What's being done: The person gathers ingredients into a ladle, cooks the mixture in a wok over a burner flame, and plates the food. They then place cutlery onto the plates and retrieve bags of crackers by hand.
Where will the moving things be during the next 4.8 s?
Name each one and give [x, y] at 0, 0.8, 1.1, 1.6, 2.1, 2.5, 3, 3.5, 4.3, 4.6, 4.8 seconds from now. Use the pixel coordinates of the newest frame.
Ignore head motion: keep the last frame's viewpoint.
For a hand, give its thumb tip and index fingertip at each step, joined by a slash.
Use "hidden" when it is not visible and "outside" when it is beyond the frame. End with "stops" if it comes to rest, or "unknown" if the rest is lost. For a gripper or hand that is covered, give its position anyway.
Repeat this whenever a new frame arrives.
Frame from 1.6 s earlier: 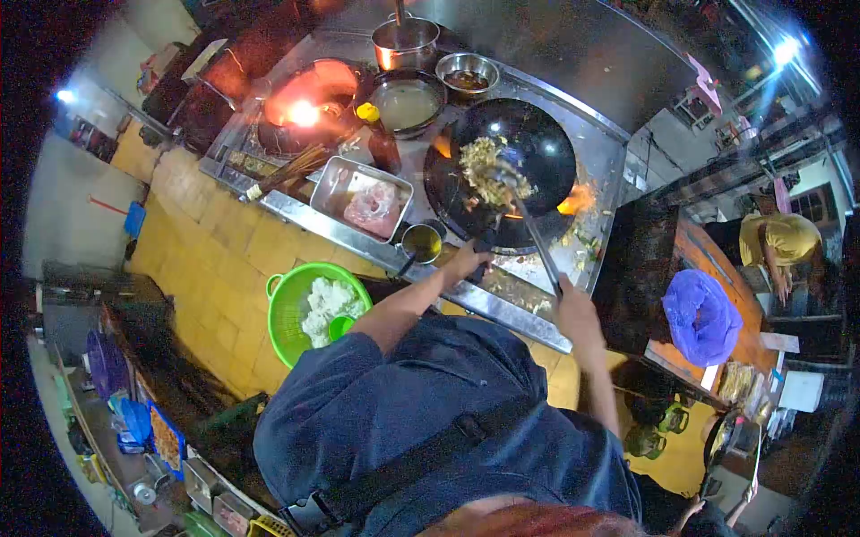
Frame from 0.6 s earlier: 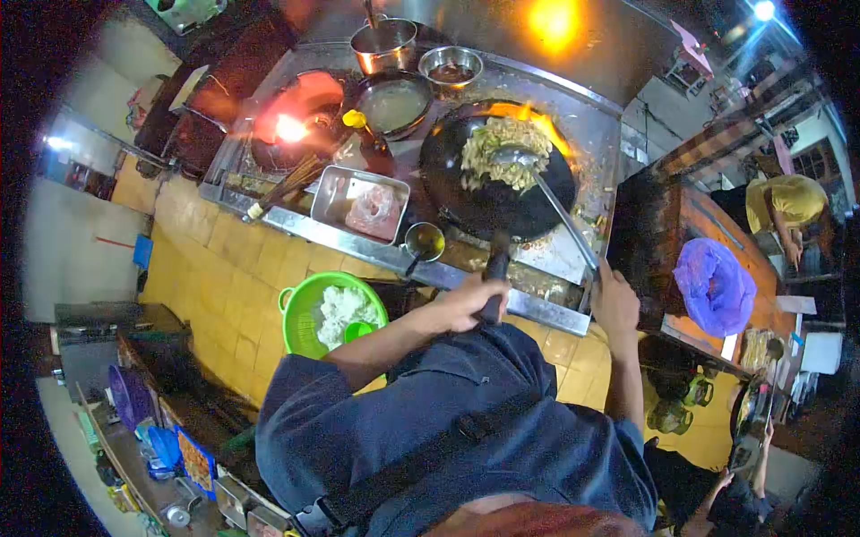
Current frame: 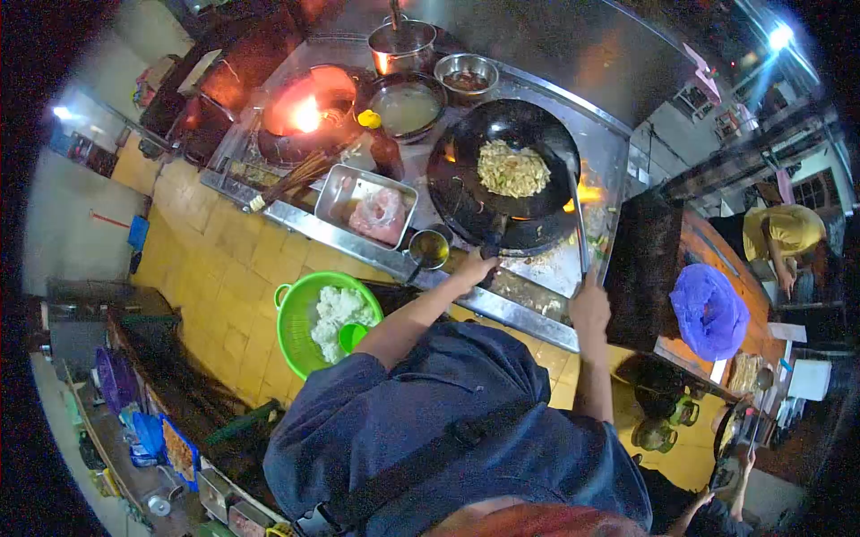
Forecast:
black wok with handle: [515, 161] [508, 156] [514, 158] [504, 187] [513, 187] [523, 164] [519, 161] [512, 169] [515, 194] [517, 174] [514, 170]
long metal ladle: [579, 222] [548, 202] [553, 225] [534, 231] [551, 235] [563, 196] [538, 212] [528, 223] [552, 235] [570, 217] [538, 214]
left hand: [500, 257]/[497, 255] [497, 257]/[493, 254] [495, 255]/[493, 257] [523, 251]/[518, 260] [511, 272]/[506, 276] [502, 256]/[498, 256] [504, 255]/[502, 251] [518, 257]/[515, 260] [515, 288]/[511, 297] [503, 267]/[501, 265] [498, 255]/[492, 254]
right hand: [573, 278]/[581, 263] [562, 271]/[563, 269] [588, 289]/[592, 269] [581, 303]/[585, 278] [583, 307]/[584, 280] [574, 286]/[587, 258] [541, 271]/[543, 261] [558, 287]/[563, 263] [581, 313]/[586, 286] [590, 308]/[602, 278] [554, 284]/[564, 263]

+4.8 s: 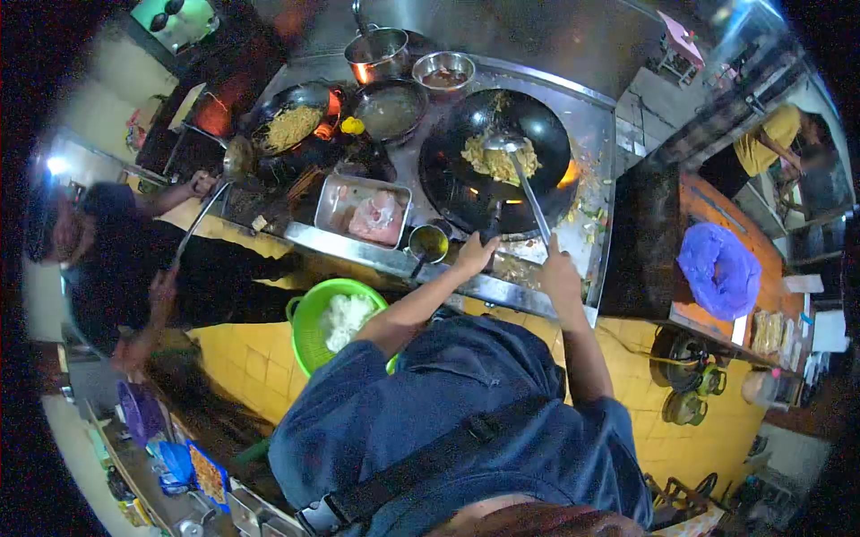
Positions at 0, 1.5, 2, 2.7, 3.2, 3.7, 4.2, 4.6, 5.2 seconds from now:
black wok with handle: [500, 154] [335, 16] [335, 16] [488, 154] [489, 160] [487, 171] [496, 147] [543, 168] [555, 184]
long metal ladle: [528, 192] [540, 206] [544, 187] [528, 181] [523, 204] [563, 192] [541, 177] [541, 210] [575, 210]
right hand: [554, 260]/[561, 237] [559, 267]/[561, 263] [585, 257]/[590, 237] [546, 249]/[555, 234] [577, 279]/[580, 255] [597, 260]/[599, 242] [552, 231]/[559, 225] [591, 280]/[583, 250] [604, 279]/[602, 252]

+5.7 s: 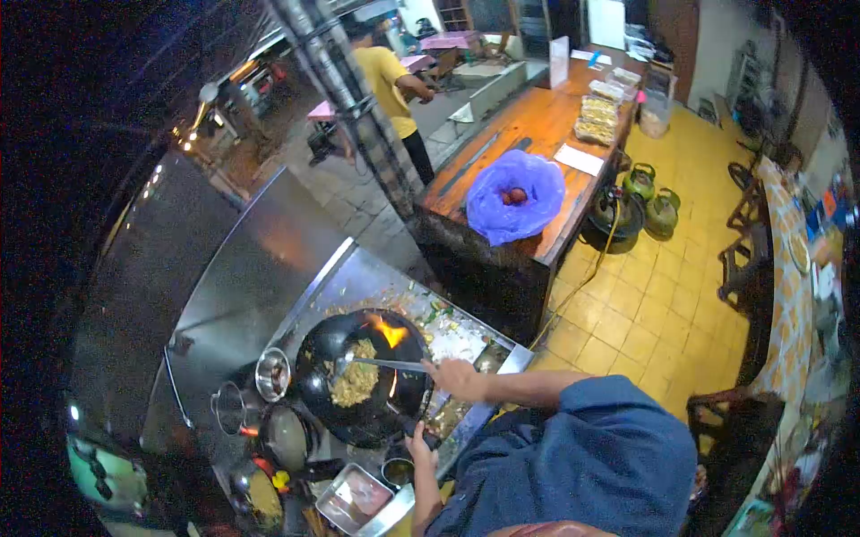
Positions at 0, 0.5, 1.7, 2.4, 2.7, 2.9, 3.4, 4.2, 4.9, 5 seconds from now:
black wok with handle: [352, 369] [364, 380] [363, 392] [347, 373] [348, 375] [364, 397] [360, 388] [351, 370] [362, 390] [358, 382]
long metal ladle: [387, 364] [389, 388] [398, 374] [401, 395] [380, 390] [379, 396] [394, 400] [386, 379] [382, 409] [384, 407]
left hand: [424, 420]/[421, 419] [408, 413]/[412, 418] [442, 427]/[448, 437] [420, 415]/[422, 418] [412, 413]/[419, 417] [413, 426]/[417, 431] [411, 429]/[420, 439] [411, 420]/[413, 422] [403, 426]/[407, 432] [406, 426]/[409, 431]
right hand: [438, 374]/[428, 359] [445, 376]/[442, 370] [455, 369]/[447, 356] [443, 398]/[434, 391] [427, 397]/[415, 380] [444, 385]/[430, 378] [457, 393]/[437, 381] [439, 397]/[421, 379] [432, 404]/[419, 387] [433, 407]/[420, 390]

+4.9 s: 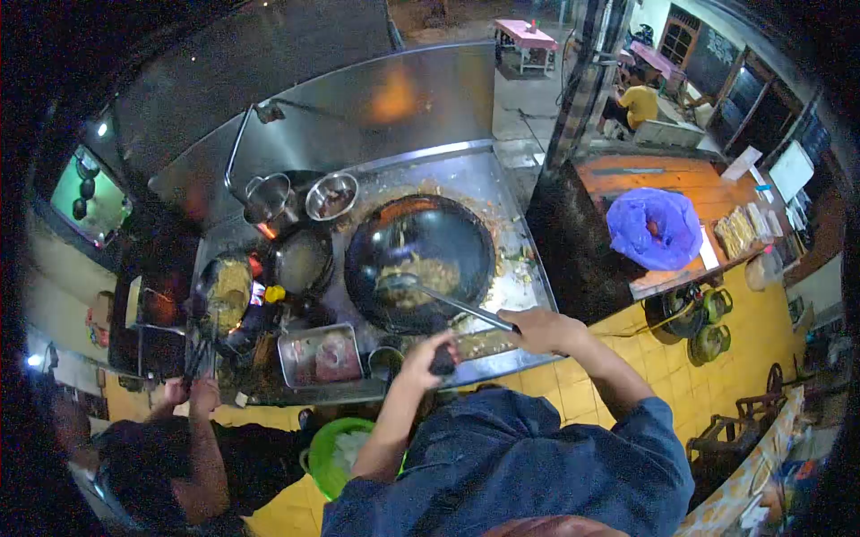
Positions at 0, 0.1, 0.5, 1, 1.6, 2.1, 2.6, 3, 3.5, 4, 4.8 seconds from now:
black wok with handle: [419, 270] [416, 260] [415, 266] [413, 245] [415, 248] [415, 248] [415, 248] [415, 248] [415, 248] [417, 249] [413, 265]
long metal ladle: [454, 303] [457, 303] [456, 290] [449, 270] [436, 270] [459, 268] [447, 259] [447, 270] [426, 279] [429, 281] [443, 303]
dark sauce bottle with yellow cap: [305, 309] [305, 309] [305, 309] [305, 309] [305, 309] [305, 310] [315, 276] [304, 257] [293, 301] [292, 314] [292, 314]
left hand: [453, 331]/[452, 340] [444, 332]/[444, 338] [448, 346]/[453, 356] [443, 327]/[439, 330] [318, 341]/[309, 341] [309, 298]/[288, 306] [335, 263]/[325, 258] [331, 248]/[326, 244] [299, 285]/[280, 285] [435, 349]/[421, 342] [453, 348]/[455, 353]
right hand: [506, 333]/[501, 310] [504, 336]/[499, 313] [514, 331]/[508, 314] [493, 308]/[486, 285] [491, 309]/[492, 295] [491, 297]/[500, 288] [486, 304]/[491, 301] [486, 307]/[491, 299] [472, 320]/[475, 310] [481, 317]/[472, 297] [519, 336]/[505, 309]

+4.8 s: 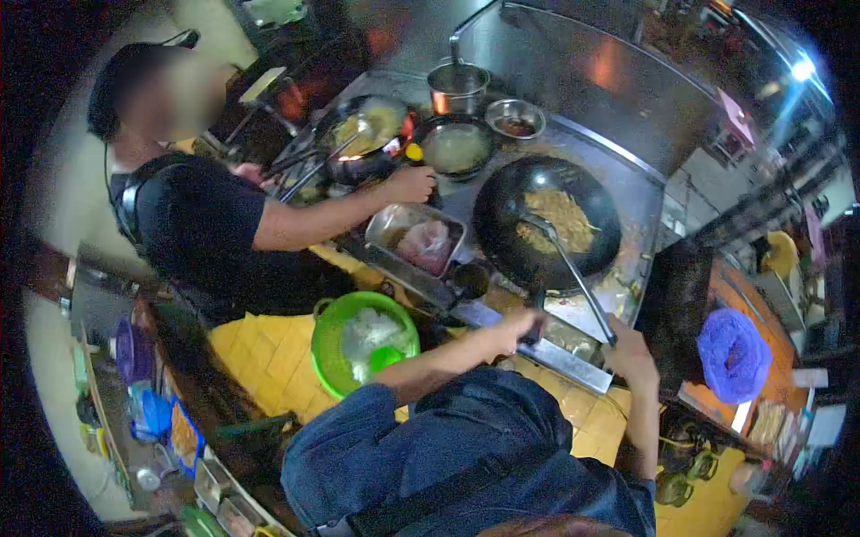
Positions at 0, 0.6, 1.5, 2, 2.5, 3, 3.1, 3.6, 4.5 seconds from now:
black wok with handle: [548, 223] [551, 223] [562, 217] [682, 381] [674, 526] outside outside [680, 529] [674, 530]
long metal ladle: [572, 270] [609, 273] [636, 427] [666, 523] outside outside outside outside outside
left hand: [547, 311]/[545, 316] [544, 314]/[539, 319] [528, 344]/[519, 349] [585, 519]/[589, 512] outside outside outside outside outside
right hand: [607, 343]/[612, 314] [617, 344]/[629, 314] [595, 471]/[618, 456] outside outside outside outside outside outside

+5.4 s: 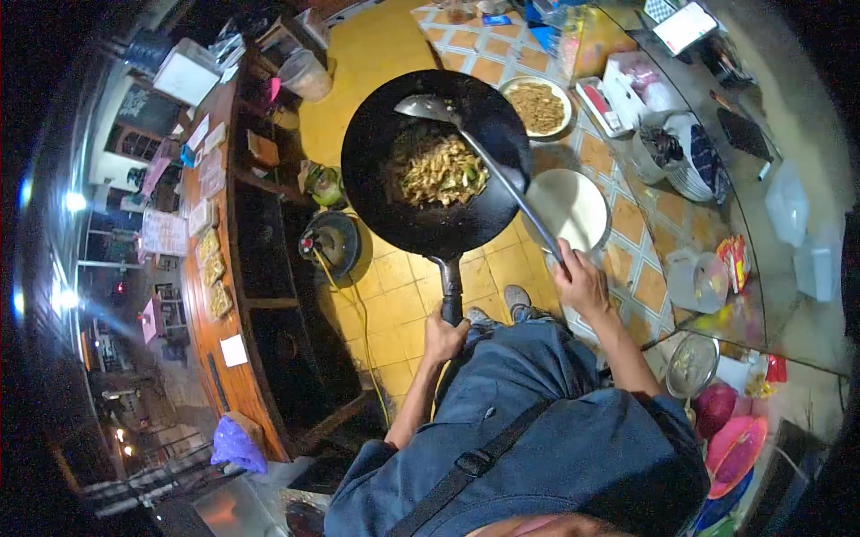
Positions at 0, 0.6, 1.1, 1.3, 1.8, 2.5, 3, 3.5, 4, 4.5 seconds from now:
black wok with handle: [435, 162] [538, 147] [541, 148] [543, 147] [550, 146] [555, 139] [551, 144] [535, 137] [515, 130] [471, 197]
long metal ladle: [494, 169] [594, 207] [602, 237] [616, 267] [611, 262] [583, 224] [586, 218] [597, 237] [593, 241] [634, 271]
left hand: [465, 316]/[455, 308] [492, 286]/[488, 271] [487, 285]/[479, 270] [488, 283]/[481, 269] [487, 278]/[481, 267] [488, 273]/[481, 255] [489, 279]/[481, 262] [482, 278]/[473, 263] [474, 278]/[463, 263] [478, 359]/[462, 342]
right hand: [563, 265]/[561, 236] [616, 298]/[627, 271] [620, 322]/[633, 298] [637, 343]/[647, 317] [624, 341]/[638, 315] [600, 306]/[611, 282] [600, 299]/[612, 275] [612, 314]/[624, 288] [621, 314]/[629, 291] [629, 351]/[630, 336]

